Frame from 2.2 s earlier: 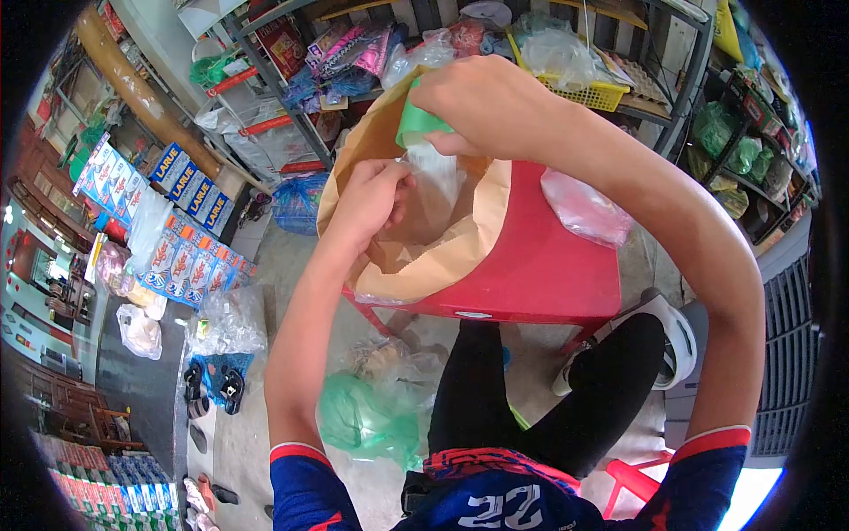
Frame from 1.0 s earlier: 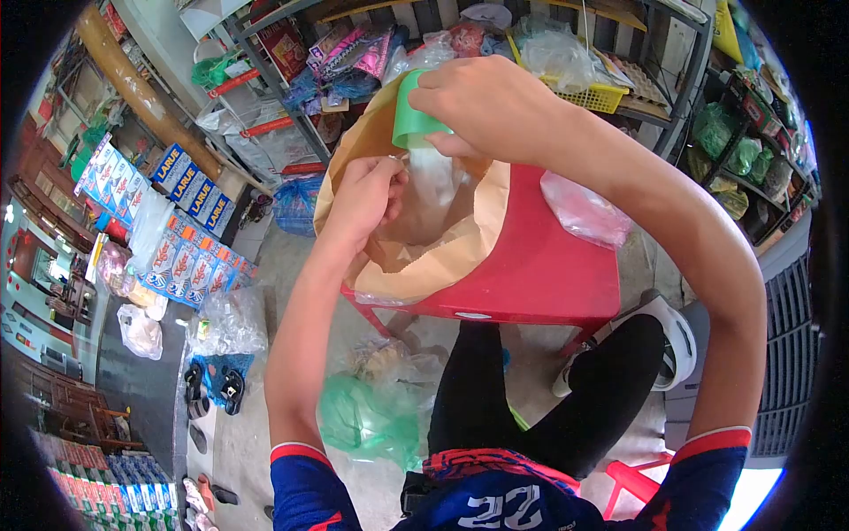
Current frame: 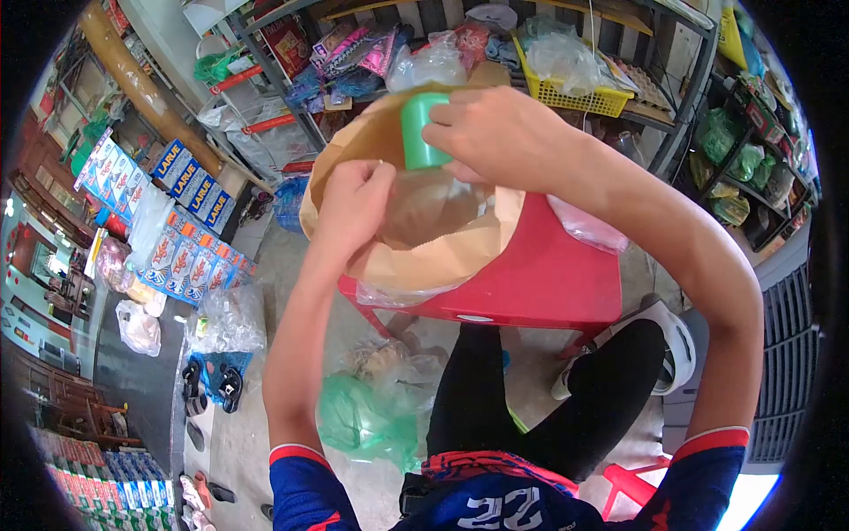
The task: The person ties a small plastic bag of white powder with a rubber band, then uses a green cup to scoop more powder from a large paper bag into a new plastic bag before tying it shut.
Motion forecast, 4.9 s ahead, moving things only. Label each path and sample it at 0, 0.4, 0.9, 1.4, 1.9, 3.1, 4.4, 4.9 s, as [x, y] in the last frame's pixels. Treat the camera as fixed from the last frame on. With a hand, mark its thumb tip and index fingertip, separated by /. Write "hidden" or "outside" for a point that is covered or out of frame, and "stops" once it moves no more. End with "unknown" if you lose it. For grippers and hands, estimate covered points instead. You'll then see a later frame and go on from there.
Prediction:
green plastic cup: [424, 130] [411, 160] [401, 186] [393, 204] [389, 206] [451, 137] [424, 128] [421, 126]
small clear plastic bag of white powder: [430, 202] [431, 244] [424, 240] [430, 238] [436, 237] [436, 206] [430, 200] [428, 200]
left hand: [389, 168]/[388, 196] [425, 276]/[414, 283] [435, 280]/[423, 290] [442, 274]/[429, 285] [438, 258]/[426, 270] [405, 180]/[401, 198] [402, 170]/[400, 187] [400, 170]/[398, 187]
right hand: [457, 154]/[453, 141] [426, 191]/[426, 187] [398, 208]/[386, 201] [400, 218]/[398, 200] [383, 187]/[397, 194] [465, 130]/[493, 120] [451, 159]/[450, 133] [453, 155]/[449, 134]

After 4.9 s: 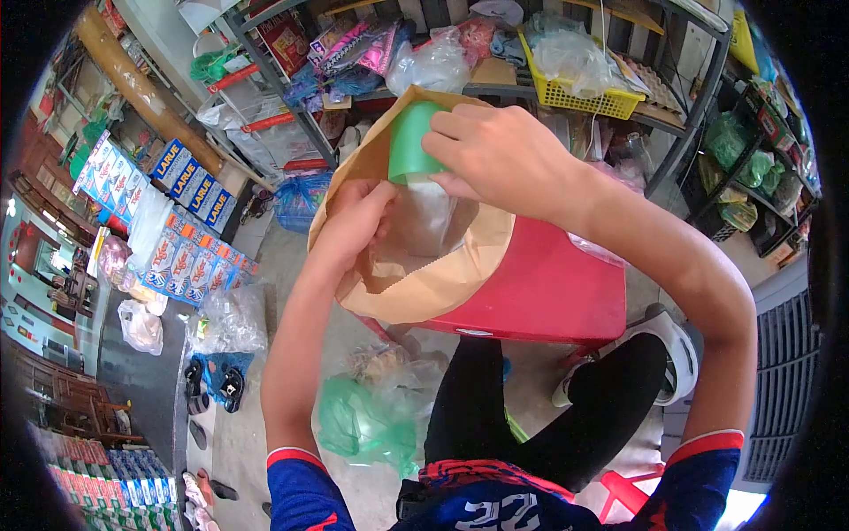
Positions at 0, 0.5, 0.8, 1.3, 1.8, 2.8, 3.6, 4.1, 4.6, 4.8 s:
green plastic cup: [414, 143] [412, 142] [413, 146] [436, 184] [412, 196] [380, 215] [439, 178] [444, 162] [433, 158] [424, 154]
small clear plastic bag of white powder: [423, 219] [422, 220] [424, 222] [438, 247] [406, 256] [432, 250] [447, 231] [431, 228] [423, 224] [423, 224]
left hand: [393, 187]/[392, 205] [390, 188]/[394, 206] [390, 189]/[394, 209] [407, 253]/[400, 259] [432, 305]/[424, 294] [432, 284]/[426, 285] [415, 228]/[409, 240] [405, 212]/[398, 218] [392, 195]/[391, 196] [398, 195]/[391, 191]
right hand: [450, 176]/[445, 152] [452, 172]/[449, 160] [456, 179]/[453, 167] [464, 198]/[466, 197] [398, 224]/[396, 218] [376, 208]/[394, 199] [456, 166]/[485, 163] [461, 153]/[484, 141] [449, 157]/[474, 139] [439, 157]/[459, 135]

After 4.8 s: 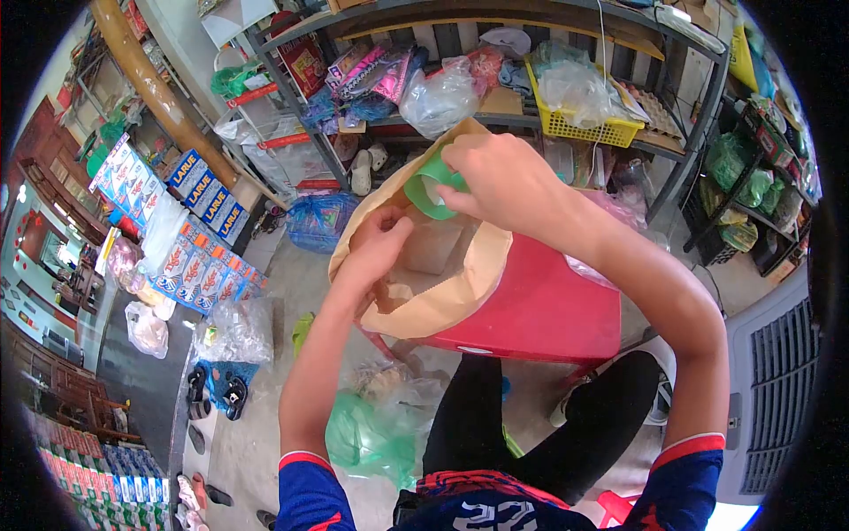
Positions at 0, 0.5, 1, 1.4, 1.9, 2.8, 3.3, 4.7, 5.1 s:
green plastic cup: [432, 186] [437, 200] [441, 211] [441, 204] [439, 198] [429, 186] [427, 184] hidden hidden
small clear plastic bag of white powder: [430, 247] [434, 252] [444, 251] [437, 256] [432, 250] [428, 248] [428, 248] [428, 277] [422, 277]
large brown paper bag: [421, 244] [421, 244] [421, 244] [421, 244] [421, 244] [421, 244] [421, 244] [416, 246] [402, 242]
left hand: [409, 220]/[402, 216] [415, 226]/[405, 225] [427, 237]/[414, 242] [416, 229]/[403, 242] [409, 213]/[402, 223] [399, 216]/[393, 223] [398, 216]/[391, 222] [435, 297]/[421, 304] [440, 301]/[427, 307]
right hand: [445, 190]/[464, 170] [452, 193]/[474, 183] [453, 206]/[473, 196] [449, 205]/[473, 189] [448, 212]/[468, 191] [444, 228]/[456, 207] [447, 228]/[455, 209] [425, 244]/[418, 232] [398, 253]/[397, 245]

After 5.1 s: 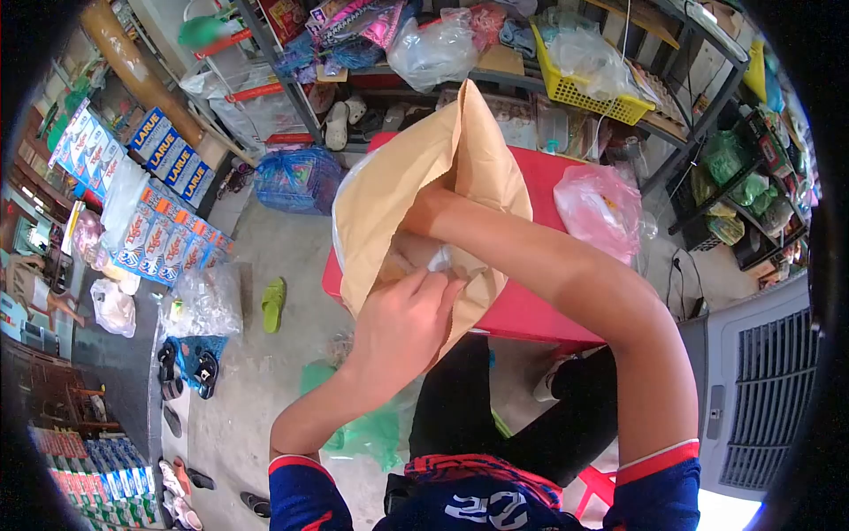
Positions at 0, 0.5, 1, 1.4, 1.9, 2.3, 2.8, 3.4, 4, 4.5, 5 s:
green plastic cup: hidden hidden [427, 199] [474, 175] [467, 142] [465, 136] [463, 123] [465, 120] [464, 136] [483, 199] [452, 198]
small clear plastic bag of white powder: [435, 259] [446, 256] [461, 261] [456, 235] [450, 221] [447, 215] [448, 207] [448, 206] [446, 214] [436, 232] [440, 232]
left hand: [458, 290]/[442, 297] [457, 281]/[438, 291] [437, 249]/[417, 264] [430, 204]/[410, 222] [418, 176]/[406, 195] [407, 177]/[399, 184] [414, 167]/[404, 170] [415, 167]/[408, 171] [408, 159]/[398, 168] [411, 162]/[392, 182] [415, 160]/[398, 185]
right hand: [390, 219]/[387, 210] [388, 198]/[389, 188] [446, 187]/[469, 193] [506, 172]/[530, 161] [487, 182]/[507, 153] [481, 176]/[501, 148] [483, 174]/[502, 145] [495, 164]/[502, 148] [506, 181]/[498, 167] [506, 197]/[512, 191] [476, 224]/[488, 220]

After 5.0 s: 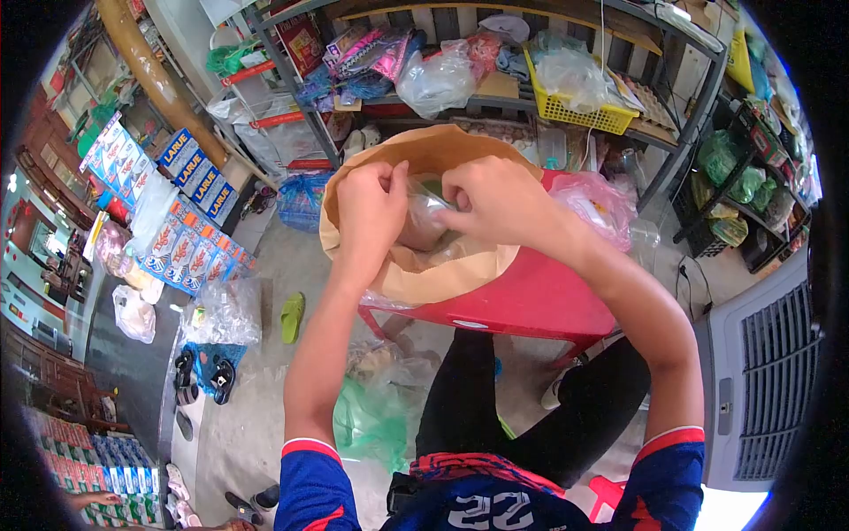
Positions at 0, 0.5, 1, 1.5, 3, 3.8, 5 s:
small clear plastic bag of white powder: [426, 216] [432, 205] [435, 193] [416, 178] [422, 154] [432, 164] [440, 170]
left hand: [405, 163]/[395, 184] [396, 158]/[385, 178] [423, 186]/[399, 167] [453, 211]/[429, 173] [427, 187]/[416, 161] [444, 179]/[428, 171] [455, 176]/[437, 176]
right hand: [451, 207]/[462, 205] [451, 171]/[458, 171] [443, 143]/[454, 144] [427, 128]/[428, 136] [650, 223]/[642, 227] [640, 224]/[634, 232] [634, 225]/[627, 231]

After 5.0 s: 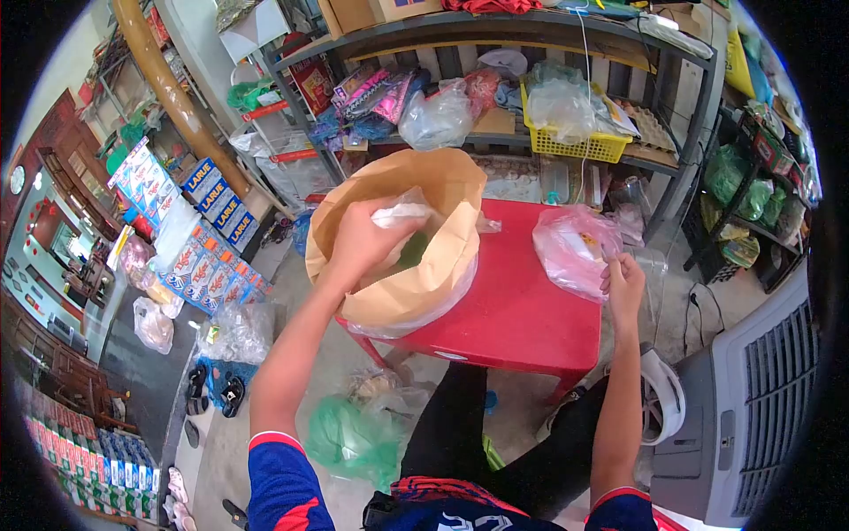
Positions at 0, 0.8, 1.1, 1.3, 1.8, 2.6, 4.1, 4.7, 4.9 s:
small clear plastic bag of white powder: [402, 214] [392, 213] [393, 215] [390, 217] [393, 218] [390, 227] [391, 234] [369, 193] [358, 203]
left hand: [413, 219]/[402, 219] [406, 209]/[395, 201] [406, 213]/[395, 206] [401, 208]/[391, 203] [386, 206]/[384, 201] [372, 210]/[397, 217] [357, 206]/[380, 202] [345, 221]/[362, 159] [356, 185]/[371, 136]
right hand: [612, 256]/[605, 263] [609, 258]/[602, 264] [607, 258]/[601, 265] [606, 258]/[600, 266] [588, 252]/[583, 259] [421, 219]/[429, 203] [395, 188]/[402, 185] [340, 108]/[351, 110] [320, 85]/[336, 88]

